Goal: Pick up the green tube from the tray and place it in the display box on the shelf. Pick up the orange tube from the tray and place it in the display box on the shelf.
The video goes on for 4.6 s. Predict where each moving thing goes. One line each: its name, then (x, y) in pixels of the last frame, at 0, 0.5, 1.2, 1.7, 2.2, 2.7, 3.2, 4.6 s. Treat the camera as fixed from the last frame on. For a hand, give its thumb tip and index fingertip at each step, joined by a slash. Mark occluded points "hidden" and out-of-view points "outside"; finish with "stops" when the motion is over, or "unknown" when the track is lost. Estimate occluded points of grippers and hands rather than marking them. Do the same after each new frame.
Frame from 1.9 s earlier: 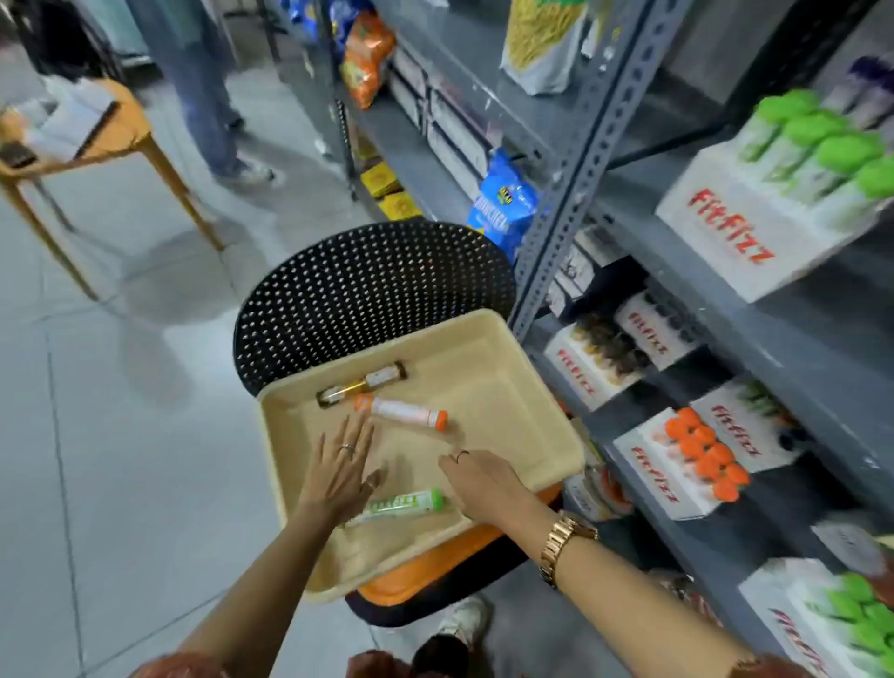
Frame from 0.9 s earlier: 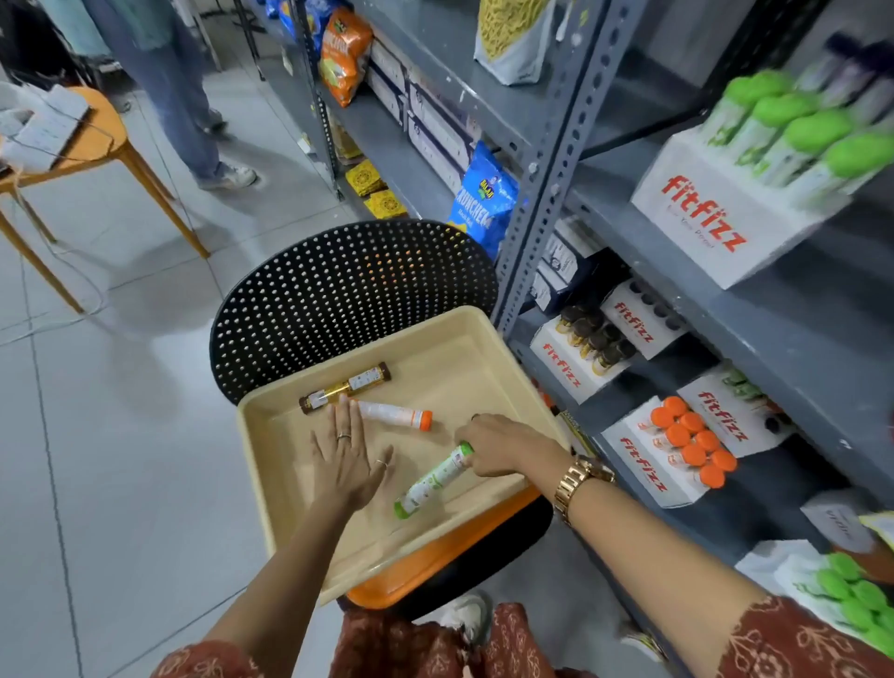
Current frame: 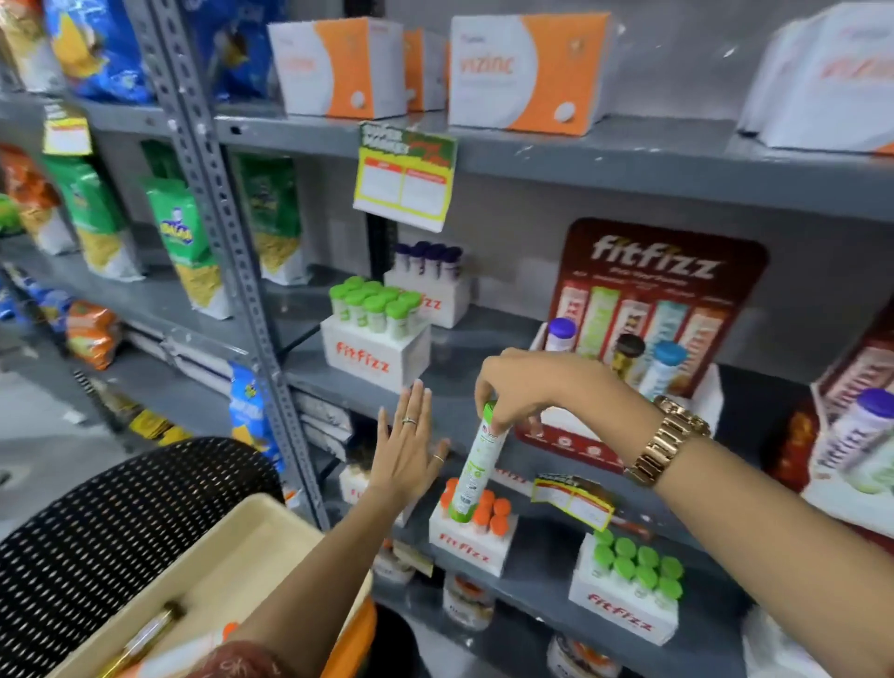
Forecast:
green-capped white tube: (478, 464) (586, 393) (590, 362) (584, 361) (580, 370) stops
orange-capped white tube: (184, 656) (184, 656) (184, 656) (184, 656) (184, 656) (184, 656) (184, 656) (255, 525)
left hand: (449, 435)/(427, 387) (516, 436)/(493, 403) (515, 437)/(495, 402) (515, 436)/(496, 402) (514, 438)/(494, 402) (368, 485)/(356, 453) outside/(174, 660) (251, 592)/(215, 559)
right hand: (502, 421)/(497, 424) (610, 361)/(586, 363) (591, 345)/(580, 311) (601, 344)/(570, 288) (575, 360)/(569, 304) (433, 379)/(424, 358) (252, 549)/(237, 538) (282, 507)/(289, 491)

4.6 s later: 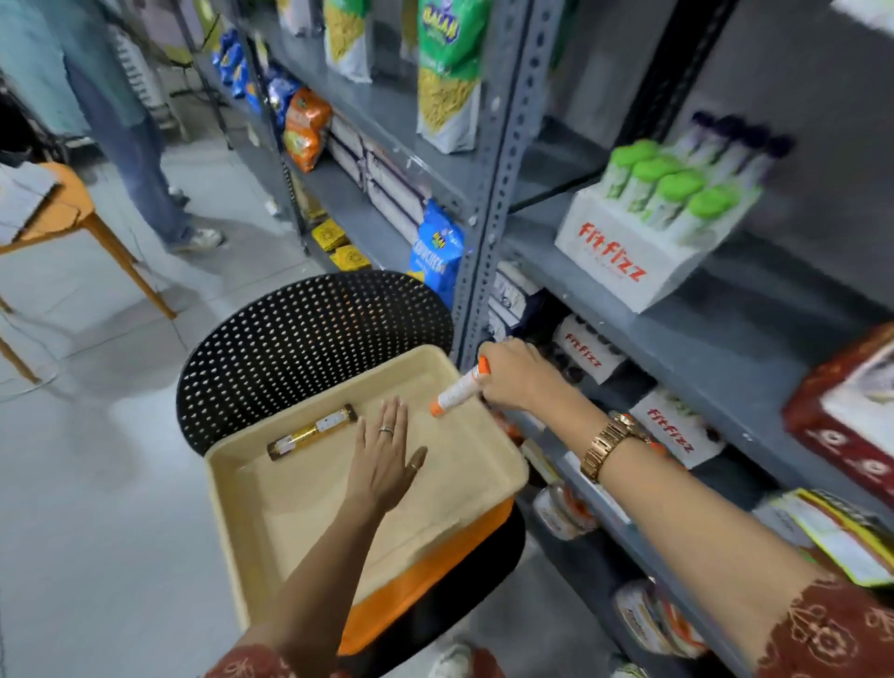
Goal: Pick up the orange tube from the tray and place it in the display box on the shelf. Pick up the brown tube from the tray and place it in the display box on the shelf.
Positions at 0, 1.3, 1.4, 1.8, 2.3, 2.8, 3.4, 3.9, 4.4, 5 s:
orange-capped white tube: (460, 389) outside outside outside outside outside outside outside outside outside
left hand: (430, 440)/(405, 396) (791, 433)/(775, 383) (810, 439)/(778, 383) (788, 434)/(773, 383) (787, 434)/(771, 381) (788, 434)/(774, 381) (790, 435)/(775, 382) (788, 434)/(774, 381) (785, 435)/(771, 381) (621, 416)/(610, 375)
right hand: (490, 384)/(494, 368) outside outside outside outside outside outside outside outside (890, 351)/(866, 308)

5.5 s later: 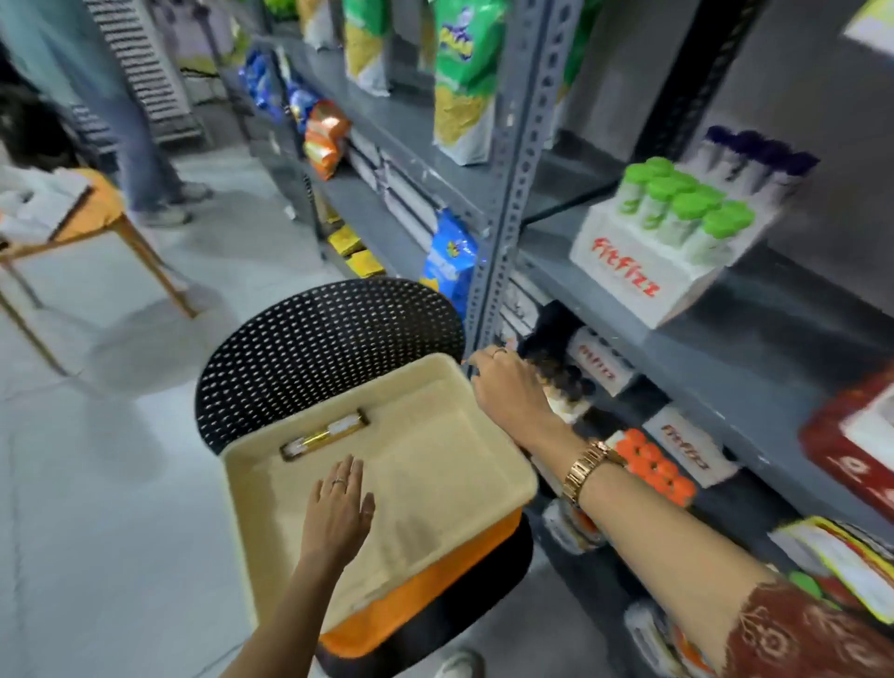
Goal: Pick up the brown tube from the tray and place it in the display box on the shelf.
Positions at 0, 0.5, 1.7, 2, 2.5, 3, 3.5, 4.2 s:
brown and gold tube: (324, 435) (324, 435) (481, 384) (764, 409) outside outside outside outside
left hand: (371, 488)/(355, 453) (351, 522)/(318, 487) (457, 445)/(428, 400) (606, 439)/(606, 387) outside outside outside outside
right hand: (484, 370)/(476, 361) (376, 424)/(362, 411) (490, 368)/(531, 373) (752, 367)/(853, 397) outside unknown

